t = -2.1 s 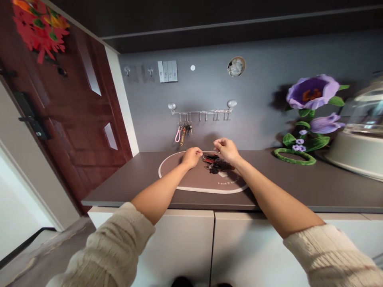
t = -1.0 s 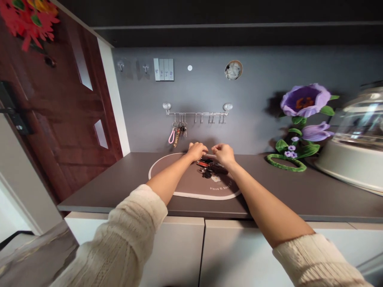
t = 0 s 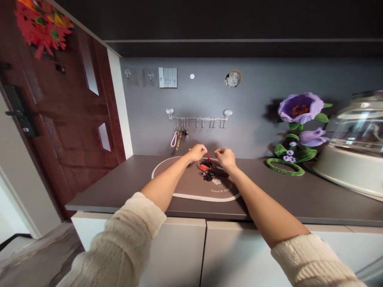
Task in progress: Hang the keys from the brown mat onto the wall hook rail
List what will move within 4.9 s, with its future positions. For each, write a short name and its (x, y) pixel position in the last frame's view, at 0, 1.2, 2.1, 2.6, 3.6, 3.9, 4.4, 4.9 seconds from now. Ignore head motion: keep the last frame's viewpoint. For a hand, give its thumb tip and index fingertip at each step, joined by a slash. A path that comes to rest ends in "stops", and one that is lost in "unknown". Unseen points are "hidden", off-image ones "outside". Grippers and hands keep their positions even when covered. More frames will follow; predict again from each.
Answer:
keys with red strap: (205, 165) (190, 156) (188, 152) (188, 151) (193, 151) (193, 153) (194, 151) (199, 141)
left hand: (206, 151)/(207, 154) (184, 141)/(184, 142) (183, 136)/(182, 136) (183, 134)/(182, 134) (180, 147)/(179, 147) (182, 152)/(182, 153) (185, 147)/(185, 147) (188, 146)/(189, 149)
right hand: (216, 152)/(214, 154) (206, 154)/(205, 156) (192, 157)/(194, 159) (191, 155)/(192, 157) (196, 141)/(198, 143) (196, 140)/(198, 141) (198, 134)/(200, 136) (200, 127)/(203, 130)

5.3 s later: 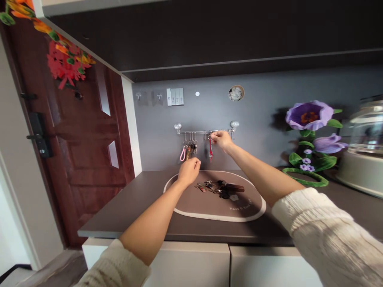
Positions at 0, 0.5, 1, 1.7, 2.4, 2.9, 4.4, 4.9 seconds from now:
keys with red strap: (211, 147) (206, 146) (207, 148) (205, 152) stops
right hand: (209, 135)/(211, 137) (209, 136)/(207, 136) (210, 138)/(207, 138) (210, 142)/(207, 142) (208, 142)/(206, 142) (208, 142)/(207, 141) (207, 165)/(207, 166) (207, 181)/(206, 181)

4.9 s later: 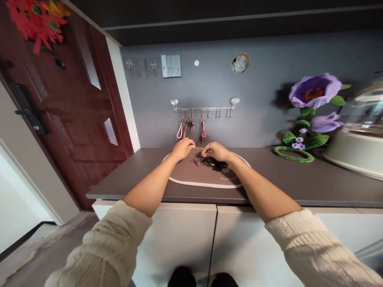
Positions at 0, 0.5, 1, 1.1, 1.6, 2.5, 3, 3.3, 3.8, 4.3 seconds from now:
black-headed key bunch with silver clip: (207, 160) (207, 162) (205, 157) (205, 157) (206, 154) (208, 149) (207, 146) (205, 144) (199, 139) (199, 141)
left hand: (194, 146)/(195, 147) (193, 146)/(195, 147) (193, 146)/(195, 147) (194, 146)/(195, 147) (195, 146)/(196, 147) (206, 148)/(205, 149) (208, 146)/(206, 147) (205, 142)/(204, 143) (198, 135)/(197, 136) (198, 134)/(196, 135)
right hand: (202, 156)/(202, 157) (202, 158)/(202, 160) (205, 152)/(205, 154) (205, 150)/(205, 153) (207, 144)/(208, 147) (208, 131)/(210, 136) (212, 125)/(211, 132) (216, 125)/(215, 132) (211, 134)/(211, 135) (204, 143)/(204, 144)

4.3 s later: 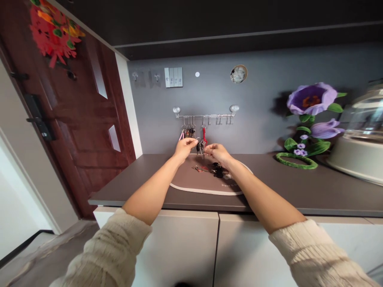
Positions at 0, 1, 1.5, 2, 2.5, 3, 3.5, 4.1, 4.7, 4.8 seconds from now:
black-headed key bunch with silver clip: (200, 147) (203, 149) (205, 145) (212, 133) (210, 130) (210, 133) stops
left hand: (199, 141)/(198, 141) (203, 143)/(202, 142) (203, 143)/(203, 141) (203, 144)/(203, 144) (202, 145)/(202, 145) (201, 145)/(201, 145) (202, 148)/(203, 148) (203, 150)/(203, 150) stops
right hand: (205, 150)/(205, 150) (204, 141)/(205, 144) (208, 136)/(209, 140) (215, 126)/(214, 127) (214, 122)/(214, 124) (213, 126)/(213, 128) (215, 130)/(214, 131) (214, 153)/(213, 153) (222, 166)/(219, 165) (221, 167)/(218, 166)

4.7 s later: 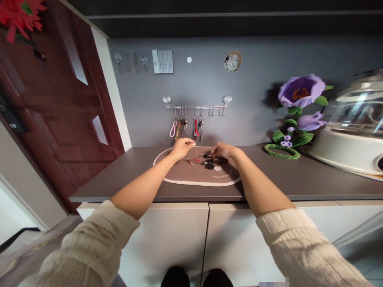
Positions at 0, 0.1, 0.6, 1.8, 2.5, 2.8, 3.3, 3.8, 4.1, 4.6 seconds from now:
small silver keys on ring: (211, 156) (211, 157) (210, 156) (201, 142) (193, 143) (195, 143) (200, 140) (210, 121) (209, 122) (209, 124)
left hand: (196, 144)/(196, 144) (195, 145)/(196, 144) (195, 145)/(196, 144) (198, 143)/(199, 142) (194, 137)/(195, 139) stops
right hand: (214, 158)/(211, 157) (212, 159)/(210, 158) (212, 159)/(209, 158) (198, 140)/(199, 142) (197, 142)/(198, 138) (197, 139)/(199, 140) (202, 135)/(204, 136) (213, 119)/(213, 118) (213, 116)/(212, 116) (211, 120)/(212, 119)

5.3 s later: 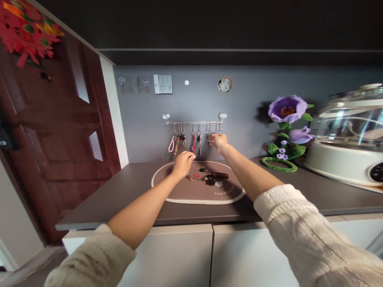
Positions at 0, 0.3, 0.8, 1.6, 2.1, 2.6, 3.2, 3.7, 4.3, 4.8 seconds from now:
small black key on ring: (202, 170) (202, 170) (202, 170) (200, 167) (198, 162) (198, 160) (197, 157) (198, 155) (212, 137) (211, 133)
right hand: (212, 136)/(212, 135) (211, 138)/(209, 138) (204, 164)/(203, 164) (204, 165)/(202, 165) (200, 161)/(199, 162) (200, 156)/(198, 154) (197, 154)/(197, 155) (199, 151)/(200, 152) (213, 133)/(213, 135) (214, 129)/(213, 130)

